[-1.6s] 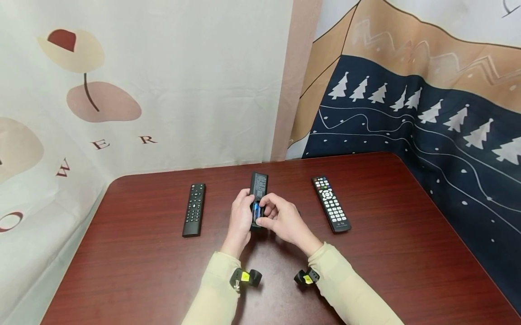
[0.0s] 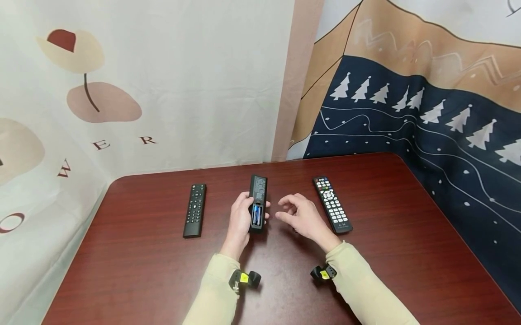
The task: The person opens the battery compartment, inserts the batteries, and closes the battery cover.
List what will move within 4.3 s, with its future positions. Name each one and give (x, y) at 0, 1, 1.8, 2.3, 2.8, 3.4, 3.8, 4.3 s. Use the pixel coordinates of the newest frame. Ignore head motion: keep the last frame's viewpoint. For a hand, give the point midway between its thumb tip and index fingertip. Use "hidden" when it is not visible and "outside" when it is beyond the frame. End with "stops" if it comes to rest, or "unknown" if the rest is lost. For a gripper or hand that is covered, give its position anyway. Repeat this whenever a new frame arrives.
black battery cover: (299, 220) (299, 220) (297, 222) (297, 222) (296, 223) (293, 221) (290, 219) (285, 216)
right hand: (271, 211) (285, 213) (287, 216) (287, 218) (287, 215) (285, 212) (282, 210) (279, 208)

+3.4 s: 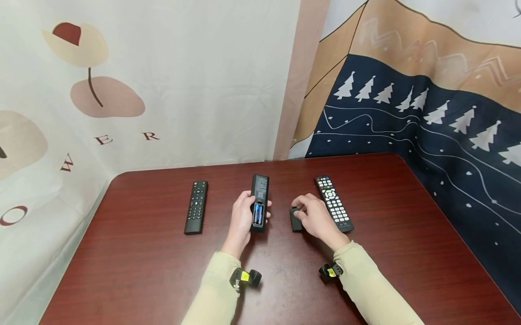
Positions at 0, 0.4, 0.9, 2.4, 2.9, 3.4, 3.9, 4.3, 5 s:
black battery cover: (296, 219) (292, 217) (287, 215) (268, 214) (264, 214) (262, 216) stops
right hand: (287, 210) (284, 209) (280, 206) (264, 205) (260, 204) (257, 206) stops

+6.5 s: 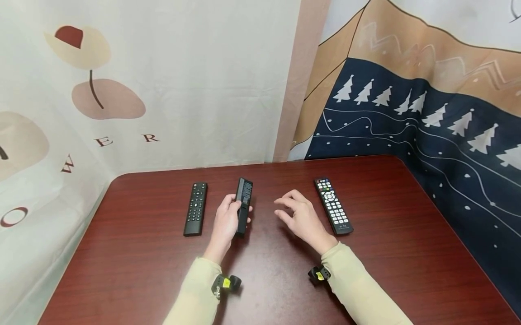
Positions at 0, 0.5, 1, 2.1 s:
black remote control with battery compartment: (243, 206) (231, 206) (218, 206) (191, 206)
left hand: (234, 200) (221, 200) (207, 200) (180, 204)
right hand: (268, 208) (275, 206) (281, 205) (289, 205)

